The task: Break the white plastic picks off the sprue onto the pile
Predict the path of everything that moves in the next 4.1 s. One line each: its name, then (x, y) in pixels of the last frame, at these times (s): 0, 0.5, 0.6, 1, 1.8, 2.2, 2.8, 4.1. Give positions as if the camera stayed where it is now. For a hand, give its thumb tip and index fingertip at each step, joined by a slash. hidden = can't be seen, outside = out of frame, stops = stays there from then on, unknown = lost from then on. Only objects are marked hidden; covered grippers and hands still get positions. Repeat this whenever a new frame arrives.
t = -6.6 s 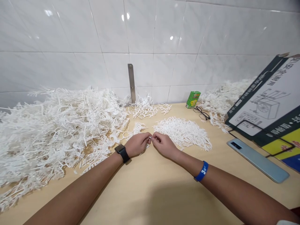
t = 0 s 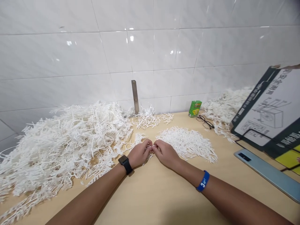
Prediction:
left hand: (152, 147)/(152, 148) (153, 148)/(155, 148) (153, 149)/(155, 150) (153, 150)/(155, 153) stops
right hand: (154, 147)/(155, 151) (154, 149)/(155, 154) (154, 149)/(155, 154) (153, 149)/(157, 157) stops

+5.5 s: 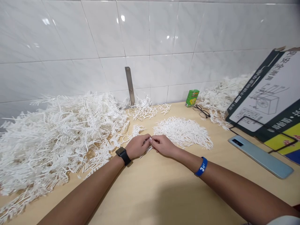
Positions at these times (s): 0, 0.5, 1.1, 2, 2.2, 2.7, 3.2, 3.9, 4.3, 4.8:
white plastic sprue with picks: (150, 144) (150, 144) (149, 144) (148, 142) (145, 141) (144, 140) (145, 139) (146, 139) stops
left hand: (150, 139)/(150, 143) (150, 139)/(150, 143) (150, 139)/(151, 142) (149, 137)/(152, 139) (148, 138)/(152, 139) (150, 137)/(153, 137) (148, 137)/(151, 134) (149, 137)/(152, 139) (150, 138)/(153, 134) (152, 137)/(150, 141)
right hand: (150, 140)/(154, 147) (150, 140)/(154, 147) (150, 139)/(154, 147) (150, 140)/(154, 147) (151, 140)/(155, 148) (155, 135)/(160, 142) (166, 124)/(171, 134) (165, 126)/(166, 127) (152, 139)/(148, 136) (156, 134)/(157, 137)

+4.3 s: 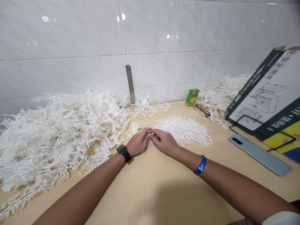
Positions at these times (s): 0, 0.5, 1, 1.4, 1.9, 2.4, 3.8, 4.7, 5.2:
white plastic sprue with picks: (150, 137) (148, 139) (149, 138) (150, 138) (149, 142) (149, 141) (148, 143) (147, 142) (144, 141)
left hand: (150, 137)/(154, 133) (153, 136)/(151, 139) (151, 136)/(151, 140) (150, 137)/(154, 135) (153, 138)/(153, 141) (152, 138)/(153, 138) (150, 142)/(151, 145) (151, 138)/(147, 145) (151, 136)/(145, 144)
right hand: (152, 138)/(148, 135) (157, 133)/(157, 136) (154, 135)/(155, 139) (153, 135)/(155, 137) (152, 137)/(157, 143) (153, 135)/(156, 143) (152, 138)/(154, 145) (154, 136)/(154, 142) (165, 124)/(163, 128)

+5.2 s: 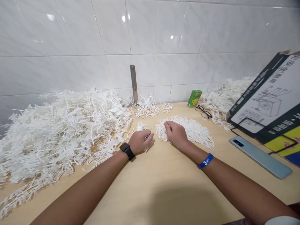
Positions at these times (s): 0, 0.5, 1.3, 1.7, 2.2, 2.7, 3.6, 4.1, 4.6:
white plastic sprue with picks: (146, 140) (149, 141) (149, 139) (152, 137) (152, 138) (153, 137) (152, 138) stops
left hand: (153, 135)/(147, 143) (152, 134)/(153, 137) (154, 136)/(155, 134) (154, 137)/(156, 133) (154, 138)/(153, 141) (155, 137)/(154, 139) (153, 135)/(150, 140) stops
right hand: (167, 124)/(165, 129) (165, 129)/(160, 127) (155, 140)/(154, 142) (157, 136)/(154, 135) (157, 137)/(159, 141) (162, 130)/(162, 134) (156, 138)/(155, 140) (154, 139)/(152, 142) (155, 137)/(156, 140)

